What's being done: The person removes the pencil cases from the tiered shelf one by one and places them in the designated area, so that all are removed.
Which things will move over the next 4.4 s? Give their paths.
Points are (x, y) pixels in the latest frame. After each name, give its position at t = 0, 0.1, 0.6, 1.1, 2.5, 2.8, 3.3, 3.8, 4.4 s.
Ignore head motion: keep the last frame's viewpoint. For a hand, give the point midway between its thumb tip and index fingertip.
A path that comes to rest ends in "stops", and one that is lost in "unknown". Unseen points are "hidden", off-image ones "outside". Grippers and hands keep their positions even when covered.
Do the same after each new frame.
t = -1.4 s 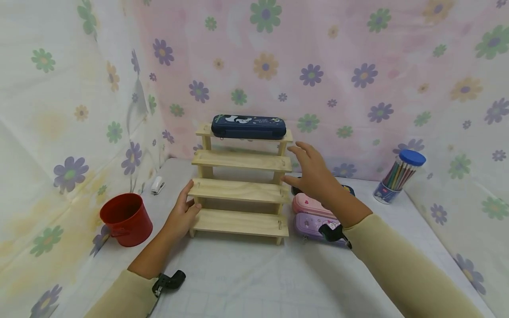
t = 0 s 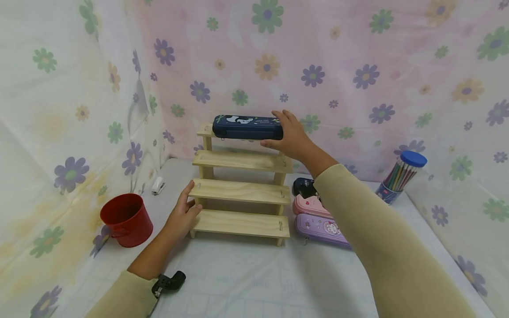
navy panda pencil case: (249, 127) (249, 127) (249, 127) (251, 130) (260, 137) (264, 144) (273, 157) (280, 167) (289, 179)
right hand: (272, 126) (270, 127) (271, 129) (274, 128) (284, 138) (288, 145) (296, 159) (304, 169) (313, 182)

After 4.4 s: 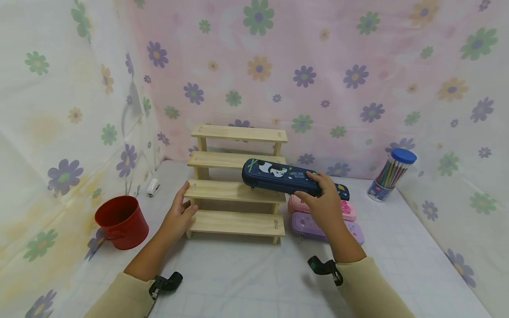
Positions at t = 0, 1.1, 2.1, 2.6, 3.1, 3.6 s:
navy panda pencil case: (282, 178) (297, 196) (322, 214) (329, 227) (331, 238) (332, 248)
right hand: (306, 180) (322, 201) (347, 218) (353, 229) (355, 240) (356, 248)

